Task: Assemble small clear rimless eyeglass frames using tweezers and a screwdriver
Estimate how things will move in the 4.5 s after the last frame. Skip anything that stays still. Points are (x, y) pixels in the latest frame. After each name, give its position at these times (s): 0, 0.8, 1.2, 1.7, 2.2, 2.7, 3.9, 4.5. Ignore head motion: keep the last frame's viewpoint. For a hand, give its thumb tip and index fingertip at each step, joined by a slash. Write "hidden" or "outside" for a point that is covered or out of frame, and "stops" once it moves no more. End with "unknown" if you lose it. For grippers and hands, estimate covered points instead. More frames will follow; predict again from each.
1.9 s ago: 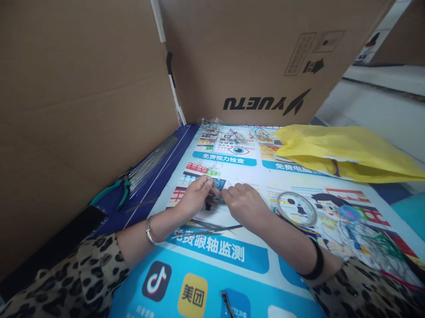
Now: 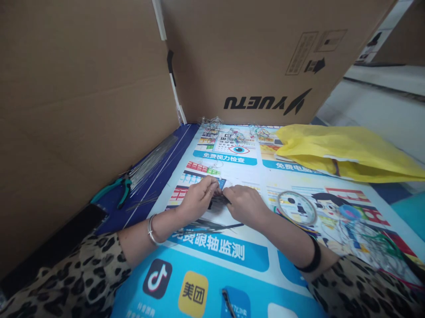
dark needle-nose pliers with yellow-trimmed handles: (224, 199) (224, 197) (224, 197) (226, 194) (229, 187) (227, 191) (236, 182) (236, 181)
small thin clear-and-silver wire frame: (217, 195) (216, 195) (213, 193) (213, 190) (214, 185) (215, 187) (212, 182) (217, 188)
left hand: (217, 184)/(218, 190) (215, 182)/(217, 189) (212, 176)/(214, 184) (212, 176)/(213, 183) (213, 177)/(214, 183) (214, 179)/(218, 182) (210, 174)/(211, 173) (219, 174)/(217, 176)
right hand: (231, 201)/(227, 198) (230, 200)/(226, 198) (228, 200)/(225, 199) (227, 196)/(224, 195) (230, 192)/(229, 192) (228, 194)/(228, 195) (232, 183)/(230, 184) (232, 182)/(231, 184)

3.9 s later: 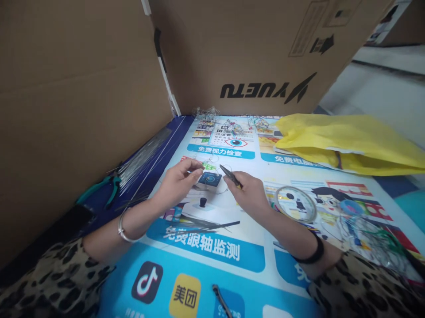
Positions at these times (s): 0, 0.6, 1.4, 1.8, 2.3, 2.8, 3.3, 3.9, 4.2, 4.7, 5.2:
dark needle-nose pliers with yellow-trimmed handles: (232, 178) (231, 177) (232, 176) (231, 176) (230, 178) (230, 178) (230, 179) (224, 185) (222, 186) stops
small thin clear-and-silver wire frame: (205, 179) (211, 184) (212, 185) (212, 185) (213, 182) (210, 181) (207, 182) (208, 193) stops
left hand: (202, 171)/(204, 169) (213, 170)/(212, 171) (207, 169)/(207, 173) (209, 171)/(206, 171) (208, 170)/(209, 171) (205, 166)/(206, 170) (201, 165)/(202, 169) (208, 172)/(208, 176) stops
right hand: (227, 179)/(226, 180) (227, 179)/(226, 180) (227, 178)/(227, 181) (227, 179)/(227, 182) (227, 180)/(226, 182) (227, 180)/(226, 182) (229, 183)/(224, 178) (226, 188)/(220, 183) (226, 189)/(220, 186) (226, 189)/(220, 185) (225, 191)/(221, 188)

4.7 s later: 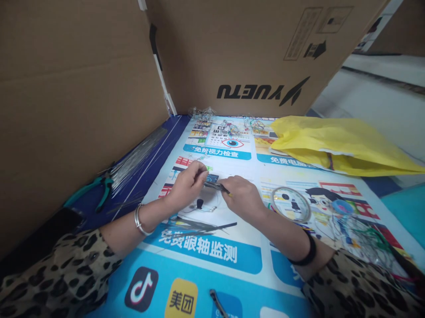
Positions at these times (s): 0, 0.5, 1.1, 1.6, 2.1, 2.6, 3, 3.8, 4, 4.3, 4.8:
left hand: (205, 174)/(205, 176) (204, 173)/(206, 172) (207, 172)/(207, 172) (206, 170)/(207, 175) (206, 170)/(206, 174) (207, 171)/(206, 175) (207, 170)/(206, 175) (206, 170)/(206, 174) (207, 171)/(206, 175) (208, 171)/(207, 176) (205, 190)/(210, 185)

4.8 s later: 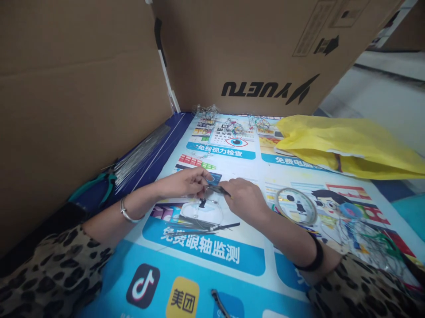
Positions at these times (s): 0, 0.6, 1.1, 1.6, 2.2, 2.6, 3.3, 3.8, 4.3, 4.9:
dark needle-nose pliers with yellow-trimmed handles: (221, 189) (223, 187) (223, 186) (224, 186) (223, 187) (225, 185) (225, 185) (225, 185) (228, 183) (228, 180)
left hand: (208, 189)/(213, 184) (205, 197)/(205, 196) (208, 193)/(205, 194) (206, 199)/(205, 199) (208, 196)/(203, 196) (205, 196)/(206, 196) (208, 194)/(210, 198) (208, 193)/(210, 198) (207, 188)/(205, 192) (206, 188)/(205, 191)
right hand: (228, 193)/(221, 190) (227, 191)/(221, 187) (227, 190)/(222, 187) (228, 189)/(223, 185) (229, 190)/(224, 188) (230, 188)/(225, 185) (229, 189)/(224, 185) (230, 189)/(224, 186) (230, 186)/(227, 184) (231, 185)/(231, 184)

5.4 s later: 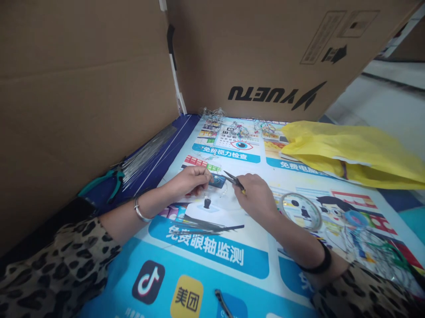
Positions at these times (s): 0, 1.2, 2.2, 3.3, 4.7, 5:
dark needle-nose pliers with yellow-trimmed handles: (235, 181) (228, 189) (227, 190) (226, 191) (230, 189) (230, 188)
small thin clear-and-silver wire frame: (216, 185) (218, 196) stops
left hand: (213, 177)/(210, 183) (216, 186)/(214, 192) (215, 188)/(216, 193) (213, 190)/(215, 194) (217, 186)/(215, 190) (217, 188)/(215, 192)
right hand: (237, 185)/(237, 187) (238, 189)/(235, 190) (238, 190)/(235, 192) (237, 190)/(235, 192) (236, 194)/(229, 189) (235, 193)/(229, 188)

